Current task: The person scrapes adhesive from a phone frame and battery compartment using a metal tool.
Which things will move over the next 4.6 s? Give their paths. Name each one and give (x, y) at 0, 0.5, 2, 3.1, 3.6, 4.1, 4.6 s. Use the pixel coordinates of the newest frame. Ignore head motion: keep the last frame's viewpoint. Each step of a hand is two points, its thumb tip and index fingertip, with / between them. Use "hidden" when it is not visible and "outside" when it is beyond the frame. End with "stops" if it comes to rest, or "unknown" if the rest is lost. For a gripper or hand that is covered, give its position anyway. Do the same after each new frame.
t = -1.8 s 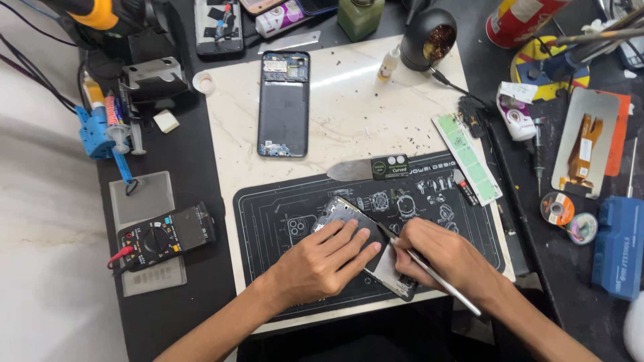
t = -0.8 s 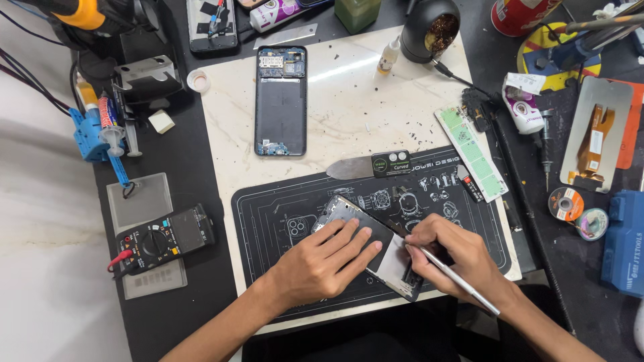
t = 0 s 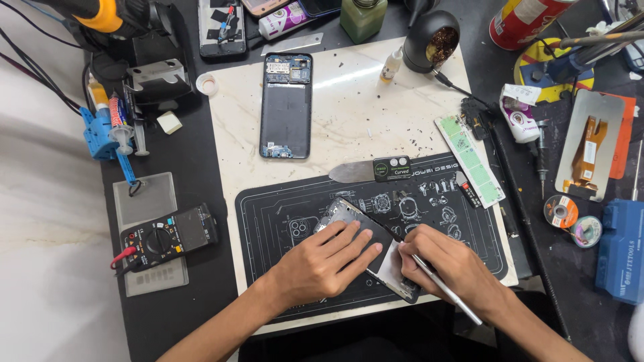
silver metal craft knife: (438, 282) (441, 275) (435, 274) (426, 272) (426, 269) stops
right hand: (403, 266)/(406, 250) (403, 264)/(408, 251) (394, 257)/(402, 247) (393, 257)/(396, 242) (392, 253)/(395, 239) (390, 251)/(395, 240) (387, 252)/(390, 240)

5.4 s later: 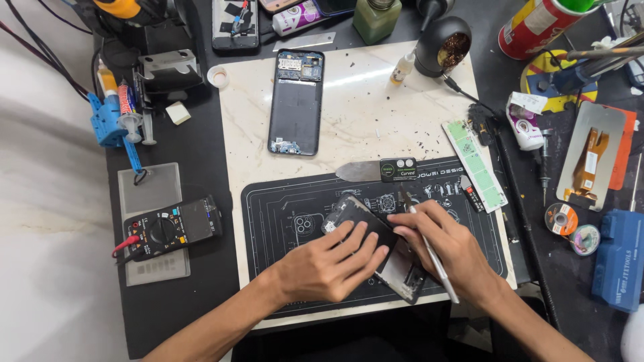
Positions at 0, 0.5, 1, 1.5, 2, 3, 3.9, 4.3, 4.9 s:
black and silver phone frame: (375, 249) (376, 248) (378, 250) (377, 254) (376, 252) (376, 254) (363, 223) (351, 213) (372, 243)
silver metal craft knife: (431, 249) (421, 233) (411, 242) (423, 237) (447, 212) (451, 223) (481, 210) (483, 210) (453, 242)
left hand: (364, 261)/(382, 246) (367, 265)/(383, 250) (369, 268)/(384, 252) (369, 270)/(384, 253) (367, 266)/(382, 253) (368, 267)/(382, 254) (356, 219)/(361, 196) (344, 211)/(346, 192) (367, 262)/(371, 255)
right hand: (397, 232)/(393, 215) (385, 220)/(387, 215) (386, 218)/(395, 214) (392, 214)/(397, 212) (416, 192)/(423, 187) (424, 193)/(432, 198) (443, 185)/(451, 179) (446, 184)/(453, 179) (420, 227)/(422, 217)

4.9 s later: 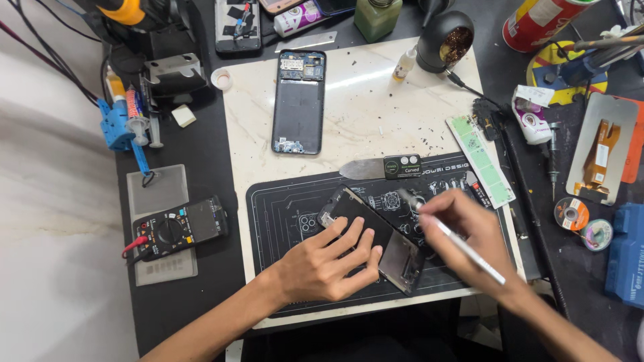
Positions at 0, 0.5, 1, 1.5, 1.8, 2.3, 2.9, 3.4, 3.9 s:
black and silver phone frame: (373, 240) (368, 247) (376, 258) stops
silver metal craft knife: (455, 238) (431, 264) (424, 276) (424, 278) (421, 274) (424, 276) (426, 278) (416, 272) (422, 277)
left hand: (369, 260)/(372, 252) (356, 250)/(366, 238) (362, 269)/(377, 253) stops
right hand: (422, 223)/(424, 214) (399, 252)/(404, 244) (397, 264)/(409, 257) (398, 263)/(410, 257) (396, 262)/(406, 255) (396, 263)/(405, 252) (398, 266)/(410, 258) (391, 261)/(400, 251) (395, 265)/(404, 255)

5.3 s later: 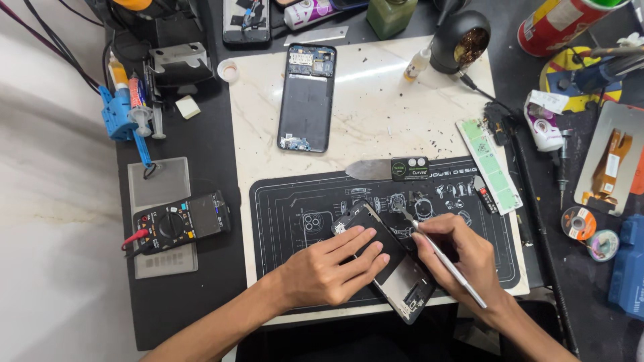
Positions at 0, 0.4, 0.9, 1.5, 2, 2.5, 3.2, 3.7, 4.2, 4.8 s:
silver metal craft knife: (446, 260) (435, 266) (448, 285) (427, 276) (429, 276) (429, 278) (418, 264) (413, 259) (414, 260) (437, 272)
right hand: (418, 239)/(426, 227) (413, 251)/(421, 244) (430, 264)/(415, 225) (405, 265)/(412, 254) (404, 264)/(415, 257) (402, 263)/(414, 259) (396, 253)/(405, 247) (389, 246)/(396, 238) (389, 250)/(399, 241) (402, 251)/(411, 239)

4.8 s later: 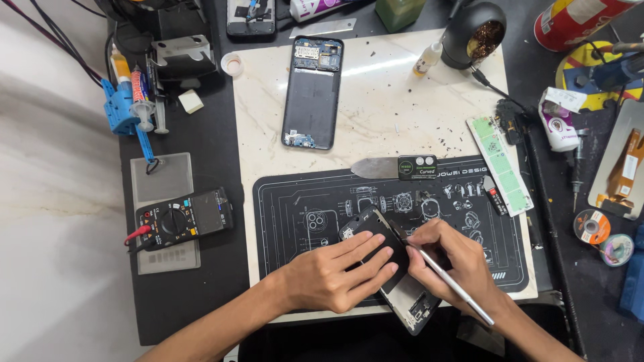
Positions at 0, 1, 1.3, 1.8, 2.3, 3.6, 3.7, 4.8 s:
silver metal craft knife: (444, 275) (437, 272) (432, 268) (426, 266) (429, 268) (425, 265) (423, 260) (421, 267)
right hand: (408, 253)/(417, 241) (403, 254)/(413, 245) (402, 251)/(411, 241) (396, 250)/(403, 235) (397, 249)/(404, 237) (392, 247)/(402, 236) (393, 243)/(400, 233) (391, 248)/(402, 241)

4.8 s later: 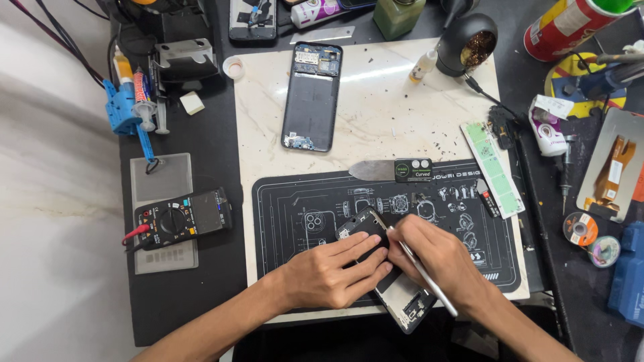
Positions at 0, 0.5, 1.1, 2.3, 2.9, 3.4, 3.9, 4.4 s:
black and silver phone frame: (387, 270) (389, 270) (389, 271) (386, 271) (390, 277) (364, 255) (343, 221) (330, 212)
silver metal craft knife: (419, 266) (421, 264) (423, 268) (421, 263) (418, 255) (431, 255) (439, 254) (434, 251)
left hand: (372, 273)/(386, 264) (370, 273)/(386, 263) (371, 273)/(387, 263) (370, 274)/(384, 265) (371, 280)/(386, 268) (361, 257)/(362, 244) (340, 231)/(337, 217) (376, 224)/(322, 194)
right hand: (389, 248)/(400, 241) (389, 246)/(400, 238) (397, 248)/(400, 235) (385, 248)/(387, 234) (402, 240)/(382, 208) (408, 229)/(407, 216) (420, 226)/(411, 210) (409, 231)/(416, 218)

